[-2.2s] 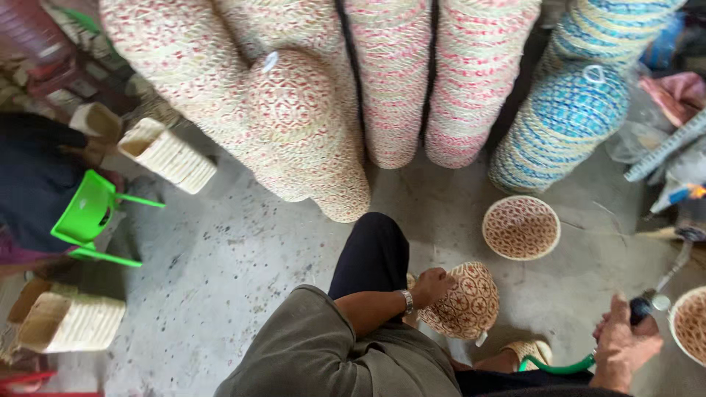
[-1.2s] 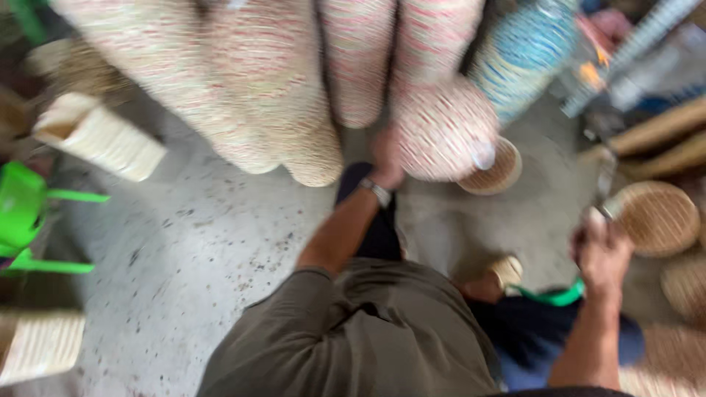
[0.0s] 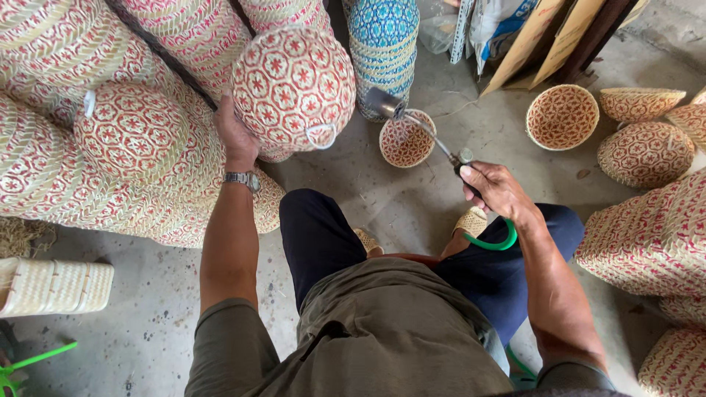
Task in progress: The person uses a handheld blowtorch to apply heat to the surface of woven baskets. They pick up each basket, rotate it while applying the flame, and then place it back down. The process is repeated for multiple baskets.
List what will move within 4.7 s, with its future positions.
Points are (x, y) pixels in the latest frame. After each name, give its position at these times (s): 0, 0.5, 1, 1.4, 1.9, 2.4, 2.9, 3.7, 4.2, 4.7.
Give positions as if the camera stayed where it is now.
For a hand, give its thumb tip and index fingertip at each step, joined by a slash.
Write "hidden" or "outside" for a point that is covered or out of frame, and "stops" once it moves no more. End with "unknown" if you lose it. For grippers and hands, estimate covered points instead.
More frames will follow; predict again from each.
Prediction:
blowtorch with green hose: (439, 144) (442, 136) (441, 130) (438, 132) (430, 150) (407, 155) (419, 162) (429, 145) (438, 147) (416, 131)
red patterned woven basket: (293, 88) (304, 103) (308, 109) (309, 110) (301, 98) (323, 107) (301, 102) (310, 102) (305, 101) (338, 118)
left hand: (223, 92)/(240, 79) (243, 85)/(243, 114) (265, 87)/(260, 113) (272, 93)/(269, 116) (249, 94)/(260, 119) (289, 120)/(299, 115) (260, 138)/(270, 120) (261, 105)/(273, 110) (250, 108)/(256, 103) (303, 125)/(310, 116)
right hand: (463, 169)/(466, 190) (466, 162)/(472, 184) (464, 153)/(472, 175) (459, 158)/(469, 179) (455, 172)/(464, 189) (434, 175)/(440, 177) (446, 186)/(458, 199) (461, 167)/(471, 187) (469, 170)/(482, 192) (445, 153)/(455, 168)

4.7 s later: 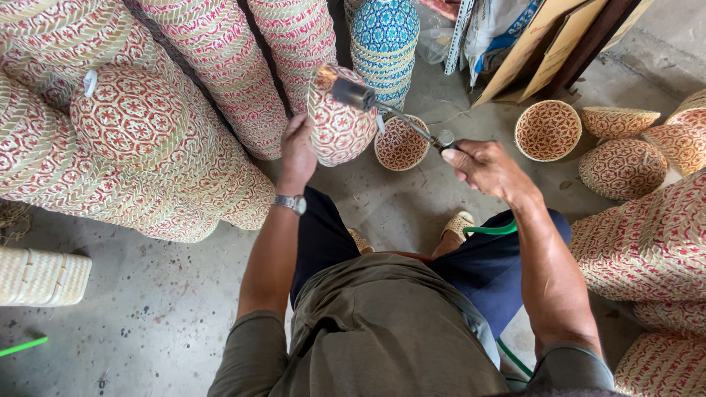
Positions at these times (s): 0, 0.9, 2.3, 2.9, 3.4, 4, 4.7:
blowtorch with green hose: (419, 131) (429, 139) (439, 120) (448, 111) (460, 115) (403, 162) (397, 163)
red patterned woven basket: (341, 115) (315, 104) (335, 103) (381, 126) (410, 179) (371, 143) (318, 104)
left hand: (306, 119)/(314, 111) (320, 129)/(322, 116) (343, 169)/(348, 161) (396, 189)/(399, 178) (370, 172)/(349, 140) (340, 173)/(341, 166) (303, 154)/(290, 142)
right hand: (446, 154)/(454, 170) (454, 160)/(464, 176) (449, 143)/(461, 156) (428, 151)/(448, 160) (454, 158)/(470, 161) (427, 183)/(436, 178) (416, 192)/(424, 184)

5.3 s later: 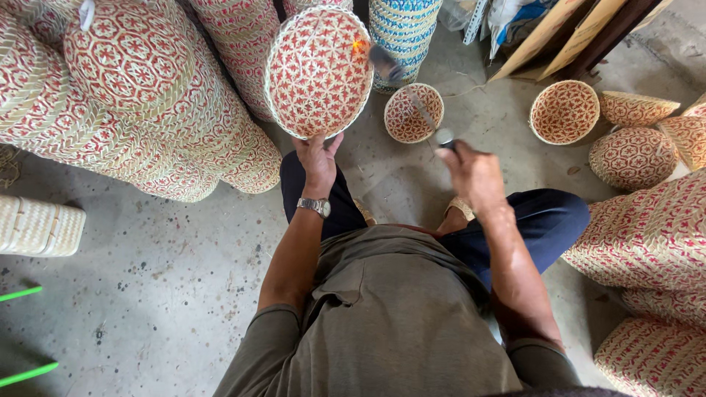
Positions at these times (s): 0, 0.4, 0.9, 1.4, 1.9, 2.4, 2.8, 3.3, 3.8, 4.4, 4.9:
blowtorch with green hose: (428, 118) (443, 132) (439, 122) (456, 110) (431, 115) (443, 133) (405, 137) (462, 126) (433, 126) (458, 135) (474, 121)
red patterned woven basket: (319, 73) (318, 69) (311, 67) (319, 74) (352, 88) (347, 81) (366, 89) (347, 90) (371, 103) (327, 105) (348, 109)
left hand: (322, 132)/(304, 119) (326, 128)/(307, 116) (318, 128)/(299, 114) (310, 131)/(299, 115) (333, 137)/(324, 122) (323, 123)/(307, 106) (332, 125)/(320, 111) (305, 109)/(303, 98) (329, 111)/(328, 108) (278, 79)/(281, 76) (300, 106)/(301, 115)
right hand: (436, 153)/(449, 152) (460, 168)/(467, 162) (453, 160)/(460, 156) (470, 142)/(478, 152) (441, 144)/(454, 147) (457, 161)/(470, 165) (423, 160)/(433, 158) (476, 153)/(483, 170) (441, 151)/(455, 156) (482, 158)/(485, 183) (491, 149)/(494, 172)

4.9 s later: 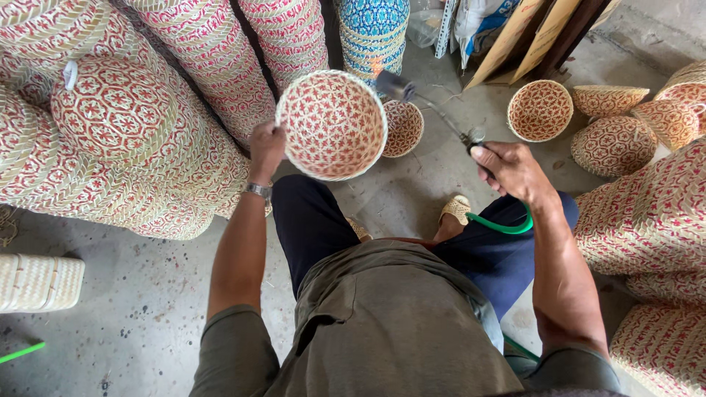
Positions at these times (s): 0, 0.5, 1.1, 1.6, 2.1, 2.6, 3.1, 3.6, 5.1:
blowtorch with green hose: (451, 125) (416, 152) (501, 103) (490, 108) (479, 114) (485, 114) (498, 127) (447, 122) (433, 93)
red patterned woven basket: (331, 125) (355, 114) (316, 96) hidden hidden hidden hidden hidden hidden
left hand: (284, 126)/(286, 135) (320, 140)/(319, 132) (312, 149)/(306, 133) (22, 107)/outside (111, 141)/(88, 99) (151, 131)/(124, 85) (348, 155)/(336, 130) (451, 154)/(451, 148) (441, 119)/(446, 111)
right hand: (471, 149)/(477, 171) (435, 173)/(442, 170) (493, 145)/(495, 160) (485, 148)/(488, 164) (476, 152)/(477, 166) (481, 153)/(482, 167) (476, 162)/(479, 164) (433, 174)/(446, 151) (503, 141)/(519, 127)

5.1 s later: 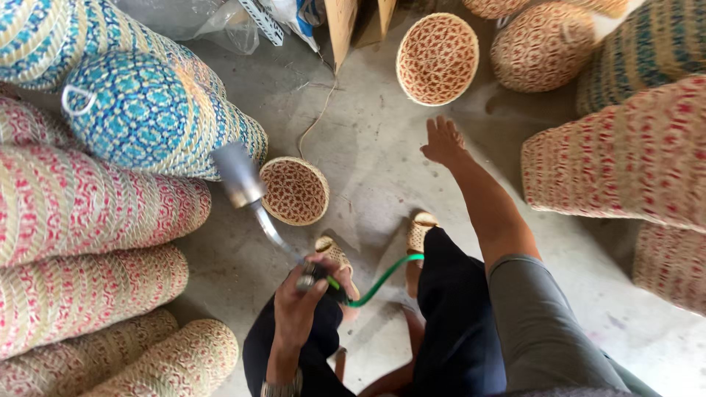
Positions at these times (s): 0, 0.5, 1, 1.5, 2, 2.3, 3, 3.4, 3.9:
blowtorch with green hose: (289, 250) (265, 242) (260, 241) (259, 236) (272, 225) (264, 227) (268, 245) (276, 253) (293, 258)
red patterned woven basket: (292, 191) (292, 191) (292, 191) (292, 191) (292, 191) (298, 190) (336, 202) (379, 178) (375, 181)
red patterned woven basket: (437, 60) (437, 60) (438, 40) (394, 110) (324, 117) stops
left hand: (323, 284)/(323, 257) (309, 264)/(309, 249) (303, 264)/(303, 248) (301, 260)/(302, 243) (309, 251)/(310, 234) (302, 255)/(305, 237) (302, 277)/(301, 254) (310, 286)/(309, 263) (327, 287)/(324, 265)
right hand: (421, 151)/(429, 119) (417, 120)/(420, 86) (421, 118)/(418, 105) (387, 186)/(384, 178) (322, 171)/(328, 140) (330, 183)/(333, 178) (371, 198)/(371, 194) (393, 209)/(396, 201) (361, 244)/(345, 243)

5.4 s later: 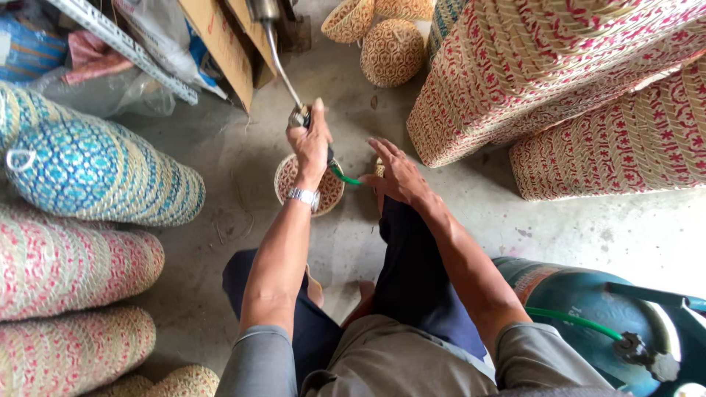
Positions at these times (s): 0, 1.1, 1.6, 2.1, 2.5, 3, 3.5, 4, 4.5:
blowtorch with green hose: (291, 93) (339, 8) outside outside outside outside outside outside outside
red patterned woven basket: (393, 53) (393, 53) (393, 53) outside (328, 13) outside stops
red patterned woven basket: (349, 20) (349, 20) (349, 20) (349, 20) (349, 20) outside outside stops
red patterned woven basket: (404, 8) (404, 8) (404, 8) (404, 8) (404, 8) (404, 8) outside outside outside
left hand: (318, 104)/(321, 112) (356, 52)/(354, 57) outside outside outside outside outside outside outside
right hand: (363, 181)/(372, 138) (358, 104)/(361, 68) outside outside (365, 5)/(365, 11) outside outside (314, 19)/(310, 13) outside

